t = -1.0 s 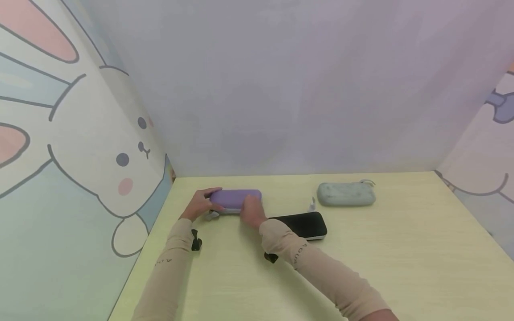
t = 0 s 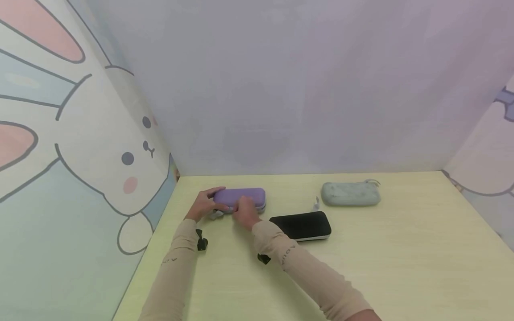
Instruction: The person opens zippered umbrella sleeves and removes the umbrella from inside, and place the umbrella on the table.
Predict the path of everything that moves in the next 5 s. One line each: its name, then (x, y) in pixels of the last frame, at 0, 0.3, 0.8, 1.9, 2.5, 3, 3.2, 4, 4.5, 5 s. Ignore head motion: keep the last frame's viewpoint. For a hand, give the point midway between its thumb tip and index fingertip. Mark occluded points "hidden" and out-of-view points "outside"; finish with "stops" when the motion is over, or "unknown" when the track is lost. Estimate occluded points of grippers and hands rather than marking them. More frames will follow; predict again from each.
purple zippered hard case: (239, 200) (240, 200) (239, 199) (238, 208) (235, 219) stops
left hand: (225, 199) (225, 199) (225, 199) (217, 209) (210, 230) (213, 237) stops
right hand: (235, 216) (234, 217) (242, 214) (259, 197) (252, 205) stops

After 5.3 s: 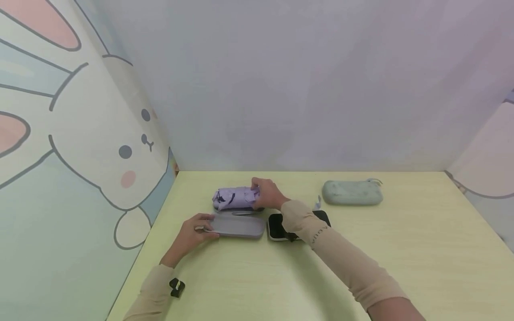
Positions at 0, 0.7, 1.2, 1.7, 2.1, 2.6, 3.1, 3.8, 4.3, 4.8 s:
folded lilac patterned umbrella: (236, 198) (236, 195) (237, 179) (241, 173) (243, 179) stops
left hand: (213, 238) (211, 238) (212, 238) (212, 238) (212, 237) (212, 237) (213, 234) (218, 217) (248, 205) (264, 208)
right hand: (253, 201) (254, 197) (255, 181) (258, 176) (257, 179) (256, 180) (260, 180) (261, 172) (275, 173) (297, 176)

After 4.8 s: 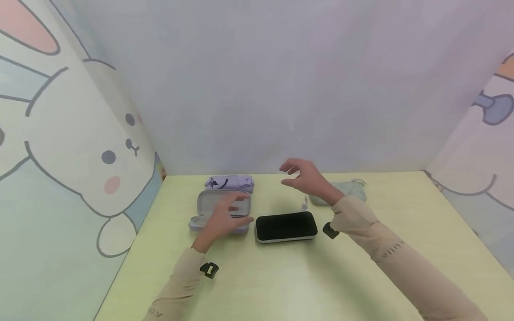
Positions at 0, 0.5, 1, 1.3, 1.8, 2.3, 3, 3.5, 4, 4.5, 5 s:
left hand: (250, 210) (262, 218) (270, 227) (273, 230) (274, 232) stops
right hand: (282, 178) (304, 188) (314, 203) (312, 212) (310, 213) (309, 215) (312, 216) (315, 216) (316, 217) (318, 218) (321, 219)

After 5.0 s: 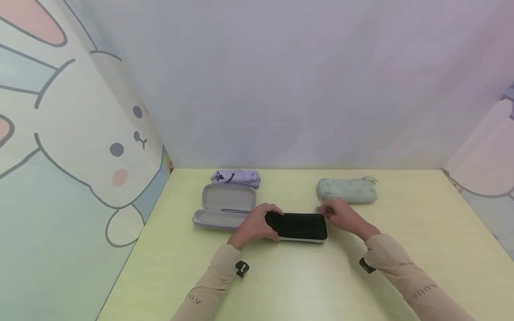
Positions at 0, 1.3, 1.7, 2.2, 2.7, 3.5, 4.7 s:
right hand: (328, 218) (330, 220) (331, 221) (334, 225) (335, 229) (337, 233) (338, 238)

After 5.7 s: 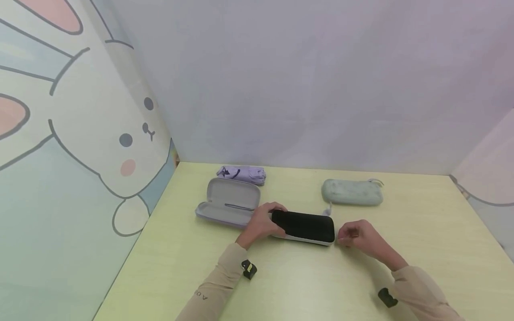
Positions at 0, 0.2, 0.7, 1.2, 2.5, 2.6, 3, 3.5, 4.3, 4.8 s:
right hand: (342, 245) (342, 247) (341, 250) (340, 253) (331, 255) (331, 254) (327, 254) (320, 252) (315, 252) (311, 251)

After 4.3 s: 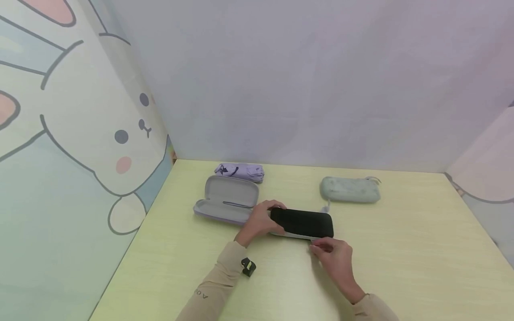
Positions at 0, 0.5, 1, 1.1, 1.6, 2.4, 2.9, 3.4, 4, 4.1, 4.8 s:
right hand: (314, 249) (310, 249) (306, 249) (306, 249) (301, 248) (294, 247) (290, 246) (283, 247) stops

